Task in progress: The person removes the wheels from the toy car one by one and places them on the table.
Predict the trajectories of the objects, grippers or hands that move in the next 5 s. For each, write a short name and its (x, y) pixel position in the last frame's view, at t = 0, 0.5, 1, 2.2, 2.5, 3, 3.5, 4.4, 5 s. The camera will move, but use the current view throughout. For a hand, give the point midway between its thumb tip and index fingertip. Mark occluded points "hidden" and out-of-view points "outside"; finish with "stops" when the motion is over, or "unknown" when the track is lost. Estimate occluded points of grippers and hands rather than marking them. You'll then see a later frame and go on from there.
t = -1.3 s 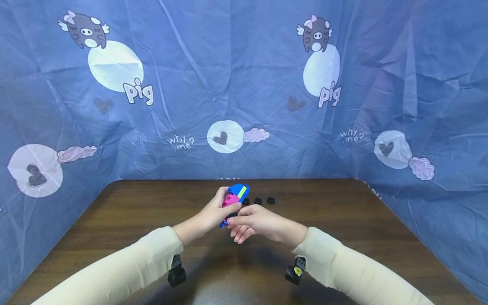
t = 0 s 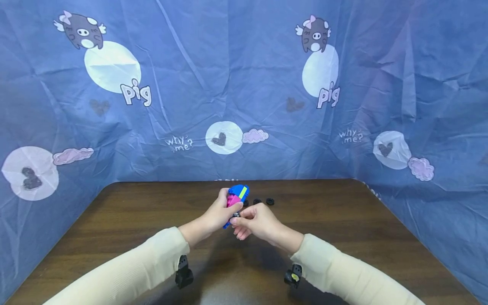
blue and pink toy car: (236, 202) (234, 202) (231, 202) (231, 211) (229, 211) (230, 211) (230, 211) (232, 207) (235, 201)
black toy wheel: (236, 216) (234, 217) (240, 210) (273, 199) (281, 196) (285, 199) stops
left hand: (236, 195) (234, 194) (231, 196) (231, 205) (231, 205) (231, 204) (231, 204) (232, 204) (236, 199)
right hand: (229, 220) (232, 217) (242, 207) (274, 196) (280, 193) (285, 196) (286, 198) (279, 191) (261, 183)

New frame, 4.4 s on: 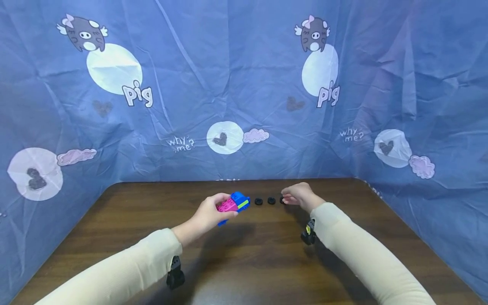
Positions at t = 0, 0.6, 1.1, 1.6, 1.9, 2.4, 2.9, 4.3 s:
blue and pink toy car: (233, 206) (236, 200) (239, 202) (237, 201) (239, 201) (241, 205) (242, 208) (243, 218)
left hand: (233, 203) (237, 198) (240, 199) (233, 199) (229, 200) (229, 203) (230, 205) (231, 216)
right hand: (280, 190) (261, 182) (247, 190) (247, 191) (250, 193) (252, 198) (253, 201) (253, 212)

